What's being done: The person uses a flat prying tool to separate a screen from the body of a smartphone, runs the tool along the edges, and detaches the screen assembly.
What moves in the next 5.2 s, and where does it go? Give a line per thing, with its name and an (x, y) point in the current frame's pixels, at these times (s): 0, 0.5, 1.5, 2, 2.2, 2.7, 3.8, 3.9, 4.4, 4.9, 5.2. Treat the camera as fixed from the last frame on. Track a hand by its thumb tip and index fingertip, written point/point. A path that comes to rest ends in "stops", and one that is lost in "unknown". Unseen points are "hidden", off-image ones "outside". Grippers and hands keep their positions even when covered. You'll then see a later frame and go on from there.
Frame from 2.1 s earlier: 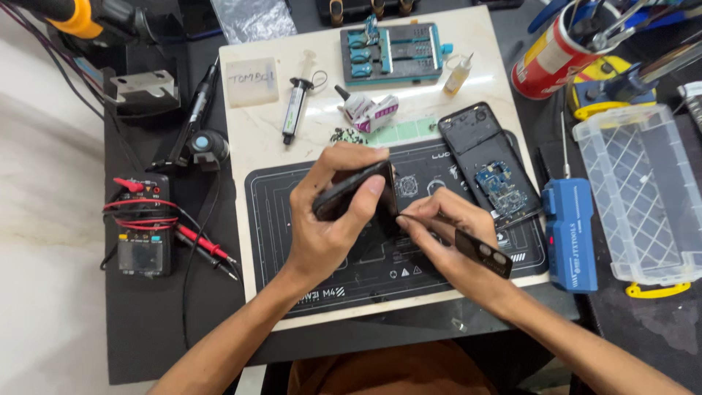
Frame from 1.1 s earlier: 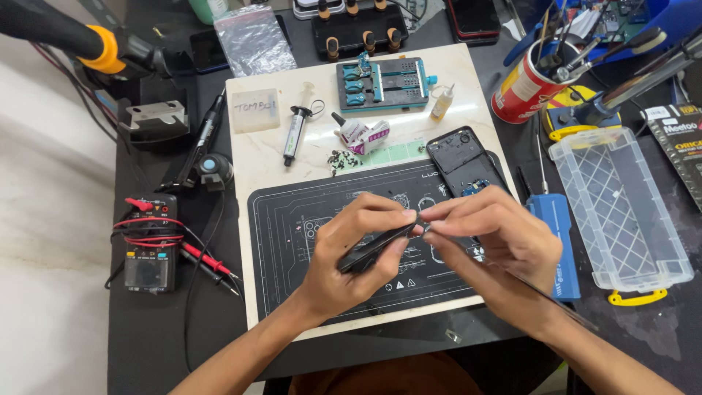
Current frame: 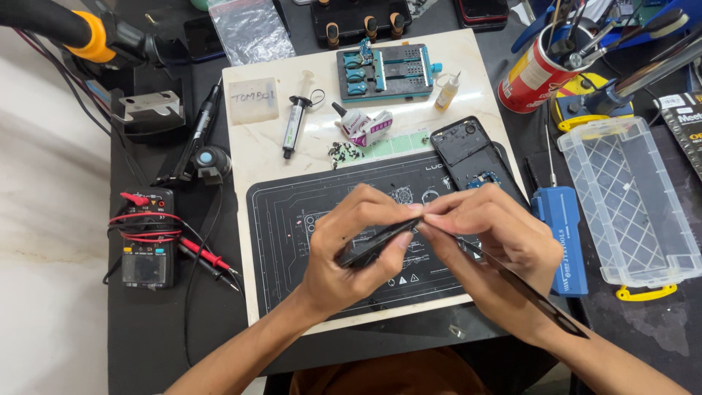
black smartphone: (375, 242) (369, 225) (356, 229) (355, 227) (354, 231) (356, 243) (356, 250) (356, 250) (361, 234) stops
flat metal prying tool with black label: (505, 274) (474, 250) (458, 240) (454, 242) (458, 235) (458, 233) (452, 232) (452, 231) (458, 249) (442, 249) (453, 232)
left hand: (404, 238)/(411, 213) (391, 215)/(399, 193) (358, 198)/(368, 182) (358, 194)/(366, 179) (356, 196)/(366, 182) (352, 199)/(366, 189) (352, 205)/(363, 196) (353, 205)/(363, 196) (357, 197)/(362, 172) (359, 192)/(361, 177) (355, 194)/(359, 179)
right hand: (428, 239)/(430, 222) (410, 226)/(415, 222) (406, 239)/(409, 233) (403, 234)/(407, 226) (406, 239)/(409, 232) (408, 247)/(417, 246) (407, 251)/(414, 249) (406, 251)/(414, 249) (407, 240)/(410, 234) (400, 228)/(403, 224) (405, 232)/(405, 227)

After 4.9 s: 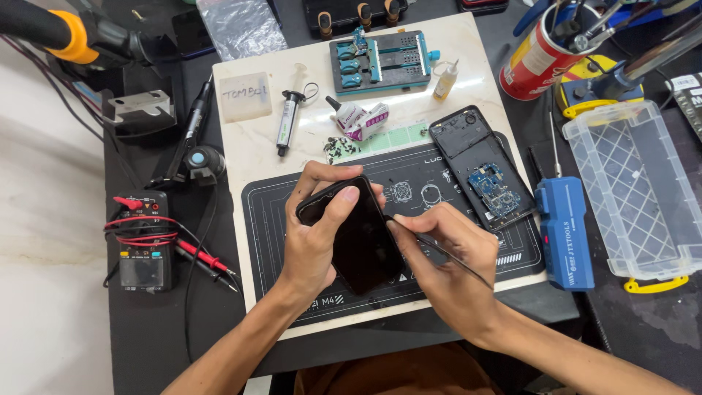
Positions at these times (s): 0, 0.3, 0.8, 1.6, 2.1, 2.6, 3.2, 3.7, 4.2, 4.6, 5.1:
black smartphone: (354, 235) (353, 238) (353, 247) (358, 244) (356, 240) (357, 242) (358, 251) (373, 251) (369, 265) (355, 278) (354, 273)
flat metal prying tool with black label: (441, 250) (453, 232) (447, 217) (457, 250) (447, 229) (444, 223) (457, 232) (465, 246) (496, 222) (513, 218) (489, 244)
left hand: (353, 193)/(356, 177) (348, 195)/(353, 179) (344, 197)/(351, 180) (346, 193)/(351, 180) (348, 189)/(352, 177) (345, 190)/(350, 178) (352, 197)/(359, 182) (354, 186)/(365, 176) (384, 224)/(393, 202) (388, 247)/(382, 232) (400, 248)/(399, 219)
right hand: (397, 229)/(400, 224) (403, 232)/(404, 227) (402, 233)/(401, 234) (405, 242)/(407, 239) (399, 231)/(399, 224) (400, 233)/(402, 232) (405, 243)/(417, 241) (419, 231)/(430, 229) (440, 217)/(448, 203) (448, 221)/(450, 209) (441, 243)/(439, 231)

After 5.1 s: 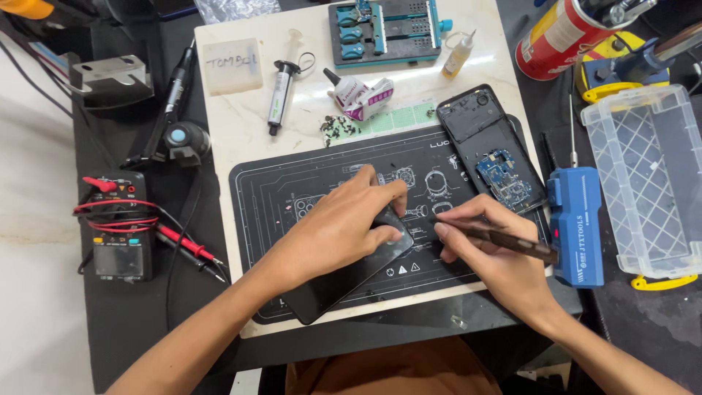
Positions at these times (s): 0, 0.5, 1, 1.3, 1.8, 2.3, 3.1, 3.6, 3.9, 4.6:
black smartphone: (349, 267) (346, 244) (359, 228) (355, 230) (354, 232) (352, 234) stops
flat metal prying tool with black label: (496, 237) (475, 234) (518, 224) (493, 235) (484, 234) (475, 252) (450, 244) (464, 238) (464, 239) (476, 237)
left hand: (399, 241)/(399, 208) (393, 267)/(376, 205) (403, 259)/(401, 199) (399, 255)/(399, 200) (399, 258)/(397, 204) (398, 257)/(394, 204) stops
right hand: (443, 234)/(442, 220) (430, 238)/(432, 231) (465, 213)/(469, 204) (444, 233)/(448, 223) (436, 232)/(439, 224) (428, 237)/(432, 231) (417, 217)/(425, 212) (423, 223)/(427, 219) (424, 225)/(427, 228) (429, 233)/(430, 232)

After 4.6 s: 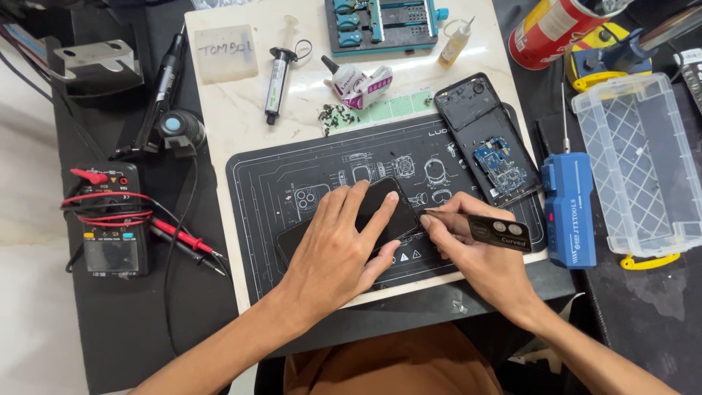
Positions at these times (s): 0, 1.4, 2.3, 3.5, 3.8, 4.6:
black smartphone: (347, 227) (349, 229) (348, 228) (364, 254) stops
flat metal prying tool with black label: (474, 227) (472, 224) (471, 227) (445, 180) (448, 187) (452, 180)
left hand: (394, 247)/(390, 195) (394, 248)/(392, 194) (392, 247)/(391, 194) (398, 233)/(372, 183) (397, 230)/(369, 180) (396, 237)/(369, 179)
right hand: (428, 224)/(428, 223) (427, 222)/(432, 227) (425, 221)/(432, 230) (406, 196)/(407, 194) stops

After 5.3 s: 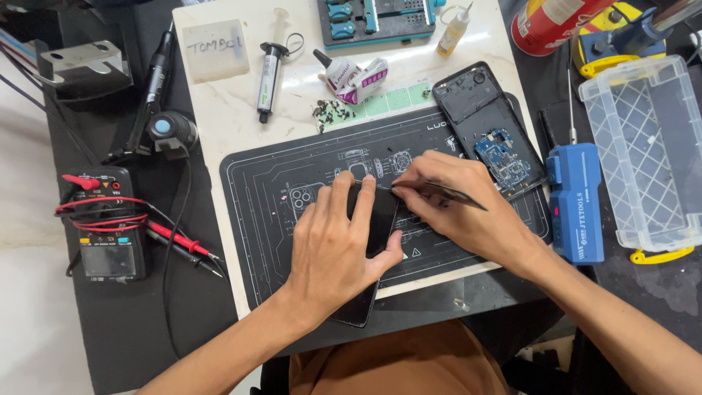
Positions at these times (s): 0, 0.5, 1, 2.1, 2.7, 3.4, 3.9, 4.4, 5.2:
black smartphone: (361, 253) (362, 253) (361, 253) (366, 262) (379, 256) stops
flat metal prying tool with black label: (439, 191) (451, 182) (453, 179) (428, 150) (428, 159) (446, 173) (432, 164) stops
left hand: (396, 237)/(367, 180) (395, 234)/(366, 180) (392, 234)/(364, 179) (373, 367)/(386, 230) (388, 335)/(388, 226) stops
right hand: (399, 197)/(402, 186) (405, 191)/(411, 193) (408, 192)/(417, 196) (389, 186)/(395, 189) (387, 178)/(392, 183) (395, 179)/(398, 182) (386, 174)/(388, 176) stops

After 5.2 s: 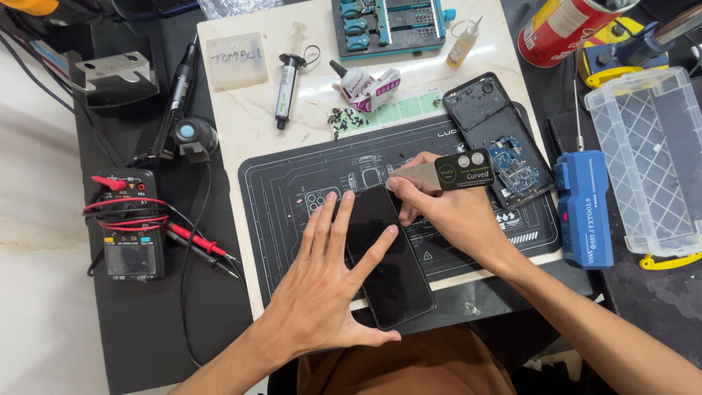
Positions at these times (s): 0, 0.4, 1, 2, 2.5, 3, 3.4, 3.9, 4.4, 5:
black smartphone: (388, 257) (388, 256) (388, 255) (396, 249) (394, 235) stops
flat metal prying tool with black label: (440, 174) (440, 174) (441, 173) (523, 179) (465, 151) (434, 142) (438, 140) (434, 143) (427, 143) (436, 146)
left hand: (401, 341)/(396, 227) (402, 340)/(397, 227) (400, 339)/(396, 226) (411, 332)/(403, 219) (412, 317)/(397, 207) stops
right hand: (393, 182)/(394, 184) (394, 184)/(393, 185) (395, 181)/(394, 183) (478, 230)/(467, 211) (416, 169)/(413, 158) (401, 158)/(395, 149) (406, 150)/(399, 142) (402, 150)/(396, 141) (391, 158)/(397, 156) (393, 162)/(401, 168)

